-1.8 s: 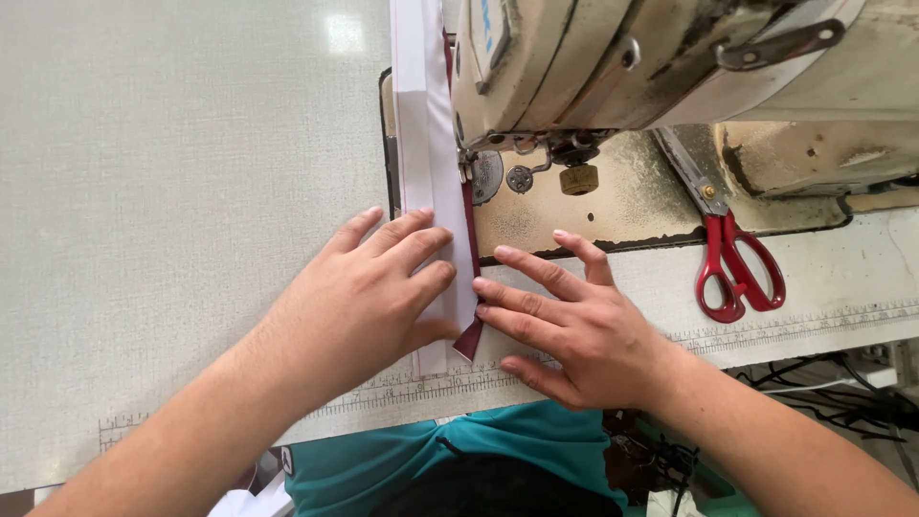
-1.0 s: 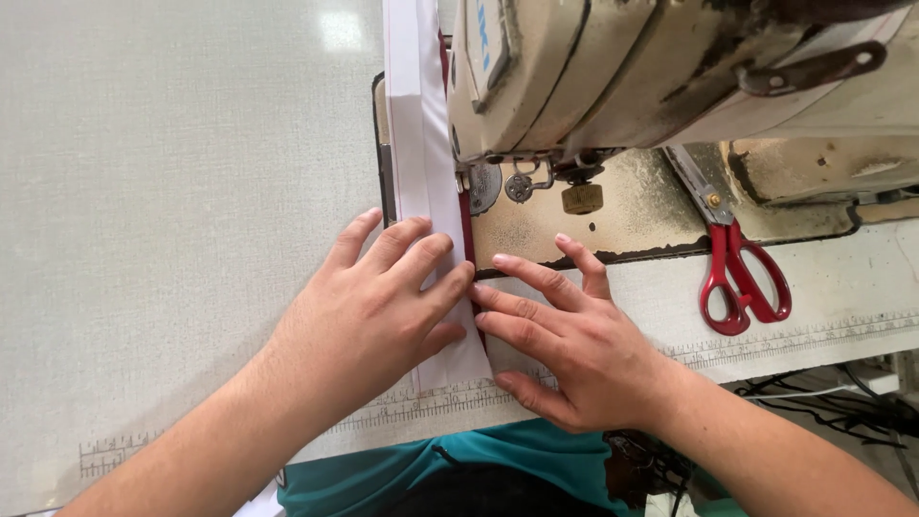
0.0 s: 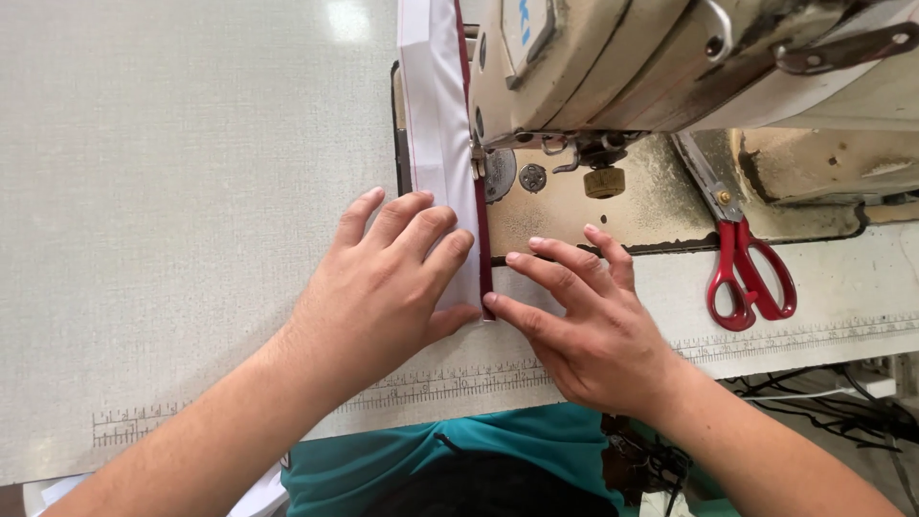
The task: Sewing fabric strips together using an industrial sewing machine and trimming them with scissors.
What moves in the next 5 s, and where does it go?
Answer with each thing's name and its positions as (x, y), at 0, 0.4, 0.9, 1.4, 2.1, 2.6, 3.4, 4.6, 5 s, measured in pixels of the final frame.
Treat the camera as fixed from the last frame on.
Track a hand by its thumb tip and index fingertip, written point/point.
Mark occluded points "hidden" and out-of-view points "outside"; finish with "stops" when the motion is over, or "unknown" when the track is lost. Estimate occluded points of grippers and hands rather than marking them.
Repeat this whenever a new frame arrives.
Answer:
white fabric strip with maroon edge: (442, 129) (441, 130) (438, 129) (434, 70) (456, 52) (432, 39) stops
white fabric strip with maroon edge: hidden hidden hidden hidden hidden hidden (202, 491) outside (438, 443)
left hand: (477, 307)/(457, 241) (466, 314)/(462, 241) (463, 302)/(452, 241) (454, 238)/(458, 158) outside outside (225, 477)/(235, 469) outside (428, 497)/(472, 473)
right hand: (525, 326)/(488, 302) (534, 339)/(494, 315) (530, 321)/(488, 304) (524, 247)/(481, 229) (583, 267)/(566, 233) (561, 308)/(554, 283) (374, 403)/(369, 374) (342, 511)/(323, 489) unknown

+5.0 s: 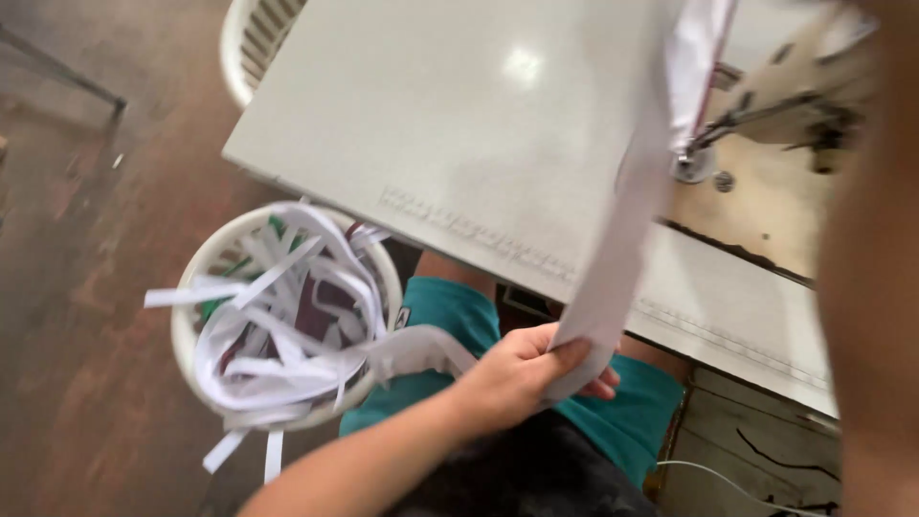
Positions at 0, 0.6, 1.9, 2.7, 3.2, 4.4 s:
white fabric strip with maroon edge: (592, 323) (558, 302) (728, 318) (654, 276) (644, 271) (628, 293)
left hand: (577, 350)/(600, 364) (596, 288)/(545, 285) (695, 130)/(799, 38) (639, 246)/(635, 237) (641, 255)/(633, 221) (643, 265)/(639, 200)

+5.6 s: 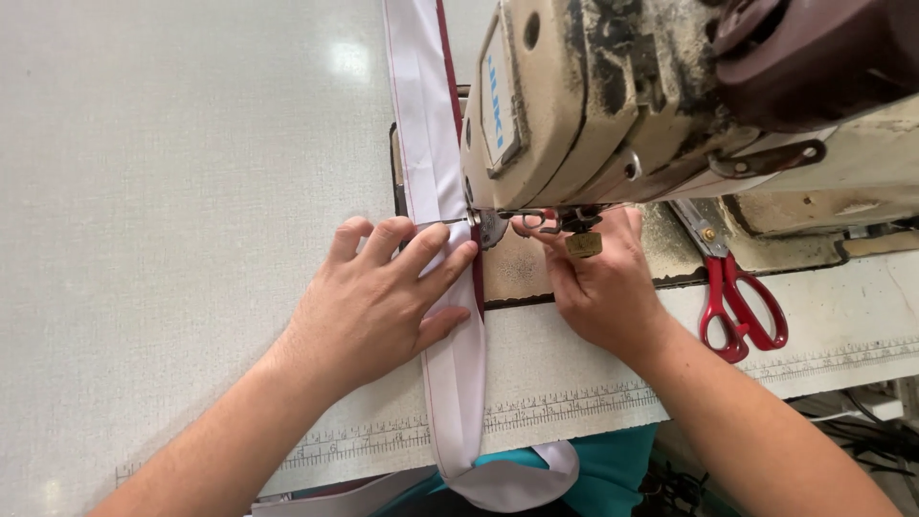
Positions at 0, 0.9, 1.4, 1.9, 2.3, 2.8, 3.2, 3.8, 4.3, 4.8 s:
white fabric strip with maroon edge: (455, 388) (456, 406) (455, 434) (462, 414) (439, 432) (516, 459) (509, 469) (461, 447) (461, 445) (478, 431)
left hand: (464, 314)/(468, 243) (463, 315)/(472, 247) (453, 395)/(469, 365) (507, 407)/(459, 387) (446, 423)/(438, 422) (379, 501)/(385, 473) (403, 473)/(423, 468) outside/(423, 503) (441, 511)/outside (470, 342)/(450, 264)
right hand: (557, 238)/(517, 222) (825, 269)/(839, 242) (540, 349)/(507, 319) (527, 337)/(500, 305) (516, 427)/(496, 377) outside outside (466, 512)/(465, 510) (498, 511)/(486, 497) (503, 504)/outside

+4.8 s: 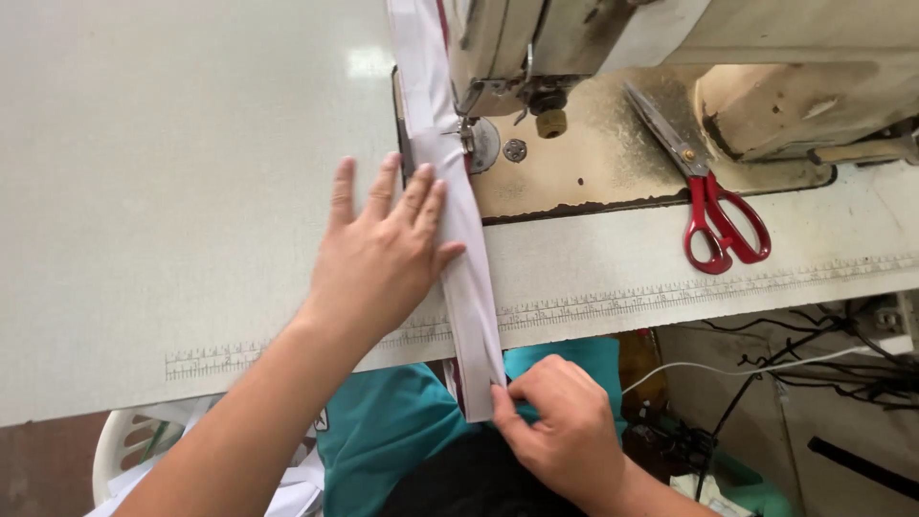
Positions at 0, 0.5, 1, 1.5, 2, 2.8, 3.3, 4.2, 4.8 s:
white fabric strip with maroon edge: (472, 323) (483, 313) (464, 281) (464, 269) (462, 257) (453, 239) (454, 238) (455, 219) (450, 194)
left hand: (463, 246)/(445, 179) (488, 288)/(467, 223) (474, 304)/(457, 215) (473, 302)/(459, 209) (469, 302)/(458, 203) (473, 288)/(453, 221) (470, 293)/(468, 205) (472, 272)/(457, 204) (469, 254)/(466, 175)
right hand: (496, 386)/(514, 408) (516, 370)/(538, 403) (511, 313)/(512, 299) (514, 257)/(482, 227) (517, 256)/(483, 226) (506, 277)/(477, 246) (502, 275)/(479, 247) (500, 263)/(476, 232) (494, 237)/(474, 213)

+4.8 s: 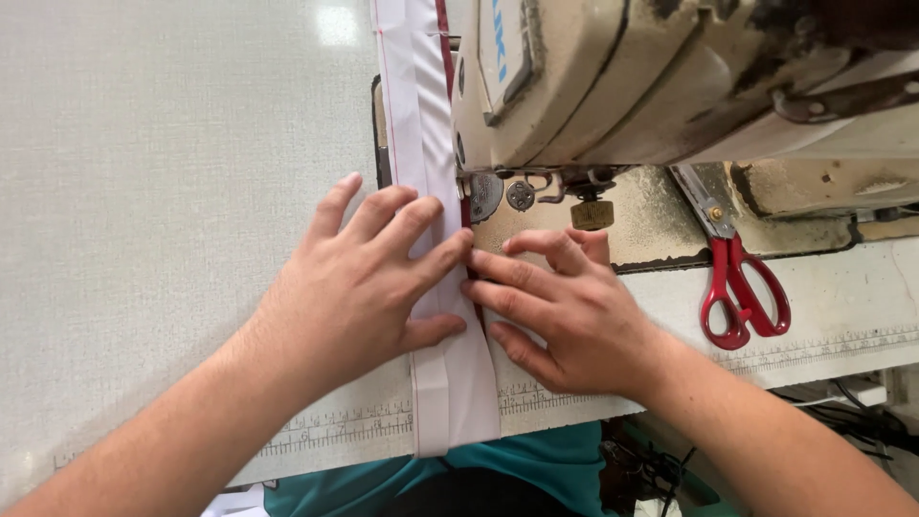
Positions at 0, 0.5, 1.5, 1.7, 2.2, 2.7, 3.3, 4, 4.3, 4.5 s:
left hand: (457, 328)/(458, 233) (475, 391)/(471, 343) (461, 366)/(466, 293) (456, 340)/(467, 260) (467, 355)/(471, 306) (457, 344)/(471, 274) (471, 376)/(477, 321) (471, 392)/(476, 339) (470, 389)/(474, 337) (466, 388)/(472, 331)
right hand: (491, 323)/(467, 288) (541, 329)/(508, 302) (506, 301)/(473, 272) (500, 272)/(470, 243) (508, 303)/(471, 275) (500, 276)/(470, 237) (504, 318)/(470, 280) (518, 332)/(481, 300) (512, 333)/(480, 299) (506, 328)/(476, 295)

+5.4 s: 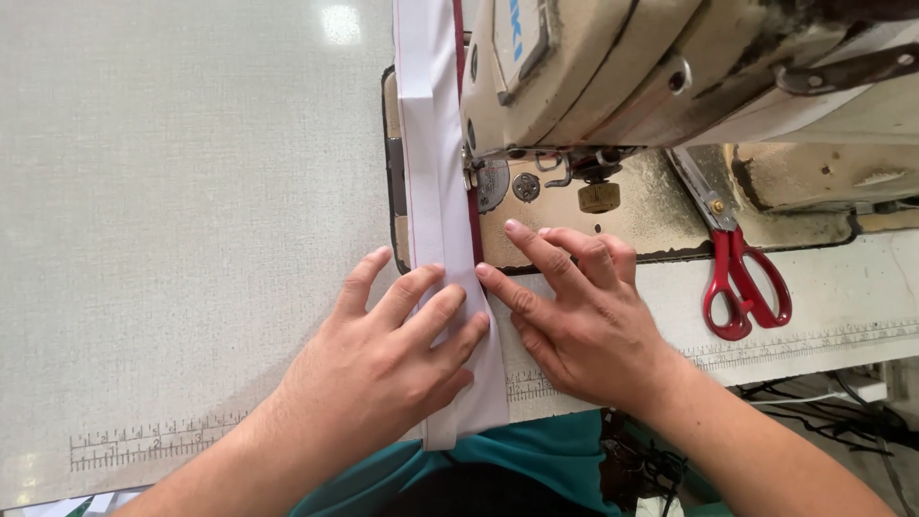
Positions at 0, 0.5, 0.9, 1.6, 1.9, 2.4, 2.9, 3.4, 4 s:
left hand: (472, 363)/(480, 316) (464, 325)/(477, 270) (473, 361)/(482, 320) (457, 330)/(474, 282) (473, 354)/(480, 316) (468, 328)/(478, 282) (472, 364)/(482, 317) (472, 353)/(480, 308) (467, 367)/(473, 318)
right hand: (514, 311)/(481, 270) (506, 261)/(476, 221) (520, 311)/(485, 277) (509, 271)/(480, 241) (511, 312)/(477, 274) (508, 276)/(472, 239) (521, 313)/(486, 273) (513, 303)/(477, 266) (524, 314)/(497, 268)

